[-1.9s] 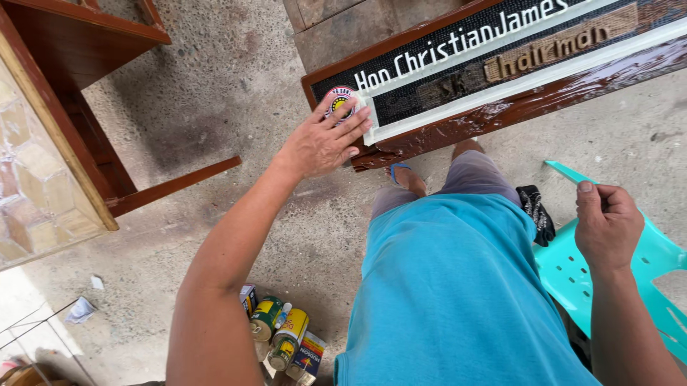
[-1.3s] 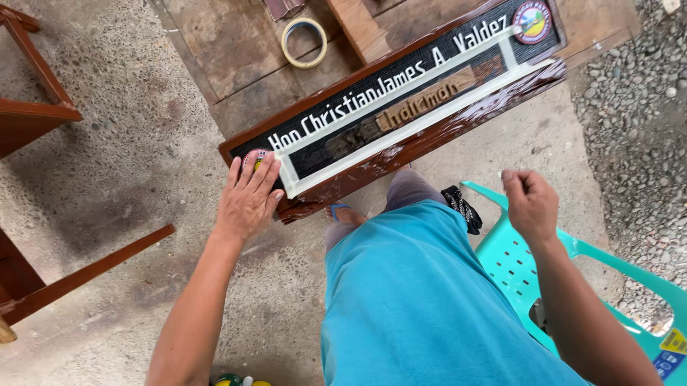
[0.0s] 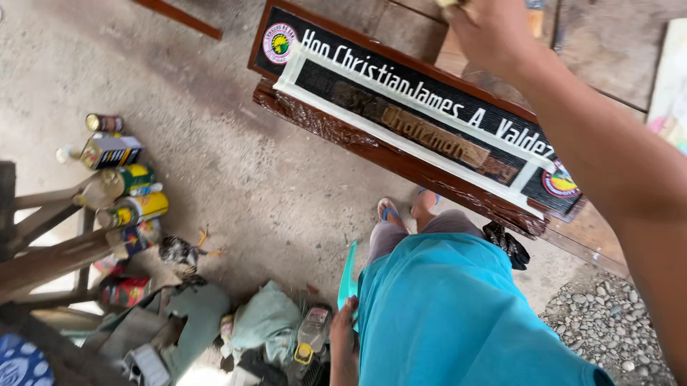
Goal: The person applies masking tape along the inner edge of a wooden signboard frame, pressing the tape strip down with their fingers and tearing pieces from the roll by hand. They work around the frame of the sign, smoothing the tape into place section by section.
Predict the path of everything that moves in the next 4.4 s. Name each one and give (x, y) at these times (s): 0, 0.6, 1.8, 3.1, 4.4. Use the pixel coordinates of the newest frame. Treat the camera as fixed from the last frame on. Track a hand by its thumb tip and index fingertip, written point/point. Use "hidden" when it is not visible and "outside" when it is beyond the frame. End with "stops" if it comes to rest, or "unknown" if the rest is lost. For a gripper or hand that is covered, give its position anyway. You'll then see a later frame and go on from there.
roll of cream masking tape: hidden (490, 190) (561, 237) (580, 227) (583, 199)
left hand: (346, 295)/(355, 291) (463, 238)/(467, 222) (554, 264)/(541, 254) (557, 247)/(551, 246) (568, 224)/(556, 223)

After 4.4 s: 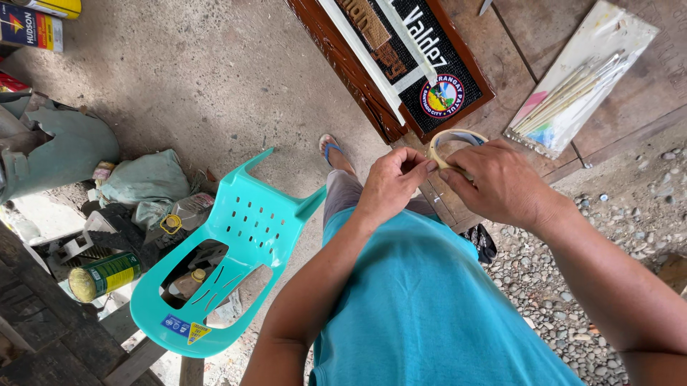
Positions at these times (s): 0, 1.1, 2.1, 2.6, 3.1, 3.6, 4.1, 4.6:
roll of cream masking tape: (458, 152) (476, 78) (536, 46) (646, 27) (579, 90) stops
short strip of masking tape: hidden (427, 113) (486, 90) (404, 81) (444, 137) (436, 129) (415, 106) (407, 112)
left hand: (434, 165)/(428, 165) (401, 131)/(404, 135) (476, 98)/(477, 89) (406, 76)/(401, 72) (447, 146)/(444, 139) (417, 139)/(411, 132) (397, 117)/(392, 119) (390, 121)/(379, 117)
right hand: (445, 174)/(456, 173) (462, 95)/(486, 96) (518, 84)/(530, 87) (628, 78)/(633, 77) (481, 139)/(472, 120) (458, 110)/(461, 112) (438, 90)/(444, 92) (426, 95)/(437, 98)

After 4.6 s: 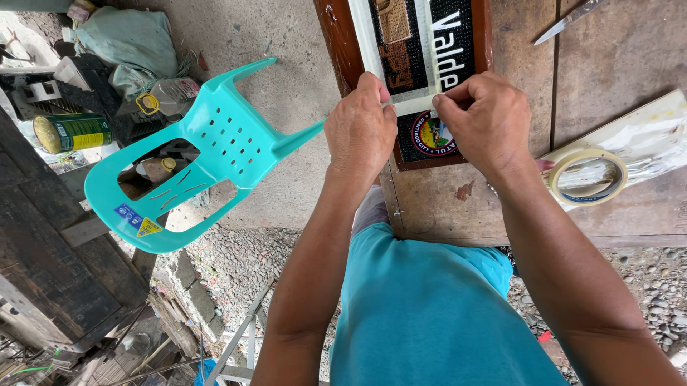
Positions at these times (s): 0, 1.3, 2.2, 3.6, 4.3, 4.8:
short strip of masking tape: (413, 106) (415, 107) (421, 104) (432, 96) (426, 93) (421, 89)
left hand: (390, 109)/(380, 100) (387, 105)/(383, 100) (391, 114)/(391, 116) (420, 117)/(435, 95) (422, 137)/(432, 104) (396, 126)/(402, 112)
right hand: (440, 96)/(452, 103) (434, 102)/(447, 113) (442, 101)/(456, 108) (460, 86)/(478, 87) (484, 115)/(451, 91) (440, 125)/(419, 94)

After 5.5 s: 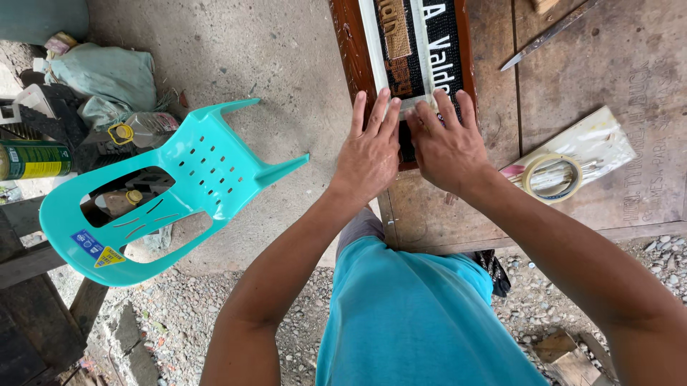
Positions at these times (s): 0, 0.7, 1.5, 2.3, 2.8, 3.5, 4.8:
left hand: (397, 143)/(391, 119) (394, 128)/(392, 107) (401, 126)/(409, 100) (405, 163)/(411, 140) (386, 180)/(396, 163) (401, 129)/(407, 105) (369, 122)/(380, 98)
right hand: (414, 142)/(409, 110) (413, 123)/(421, 95) (442, 135)/(427, 105) (454, 130)/(429, 111) (420, 138)/(410, 112) (443, 137)/(431, 107) (425, 122)/(411, 102)

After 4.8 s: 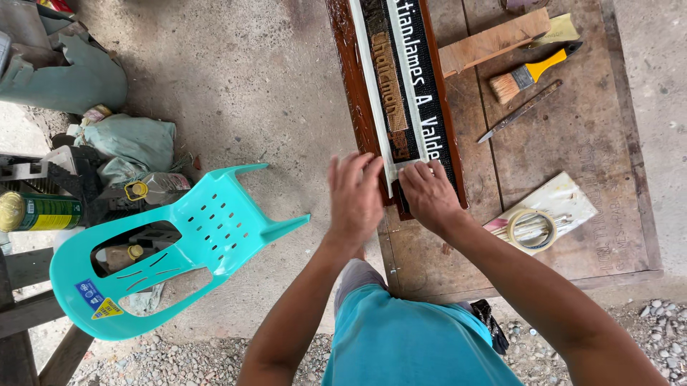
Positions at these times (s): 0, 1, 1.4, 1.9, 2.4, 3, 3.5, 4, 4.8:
left hand: (372, 182)/(381, 162) (300, 277)/(307, 270) (317, 271)/(316, 282) unknown
right hand: (419, 184)/(406, 168) (418, 203)/(409, 171) (434, 229)/(434, 204) (431, 268)/(435, 249) (430, 272)/(430, 254) (482, 352)/(483, 346) (494, 307)/(497, 295) (453, 258)/(458, 244) (423, 153)/(427, 148)

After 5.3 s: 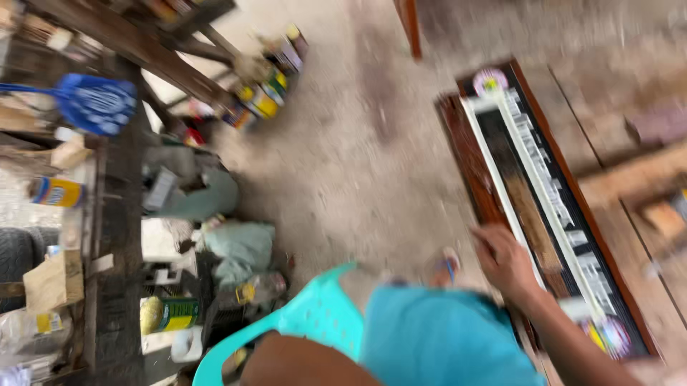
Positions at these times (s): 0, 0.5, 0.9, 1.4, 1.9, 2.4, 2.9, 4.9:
right hand: (477, 248)/(473, 237) (529, 271)/(531, 260) (490, 225)/(496, 216) (469, 253)/(479, 243) (498, 262)/(510, 253) (493, 267)/(503, 271) (467, 242)/(488, 247) unknown

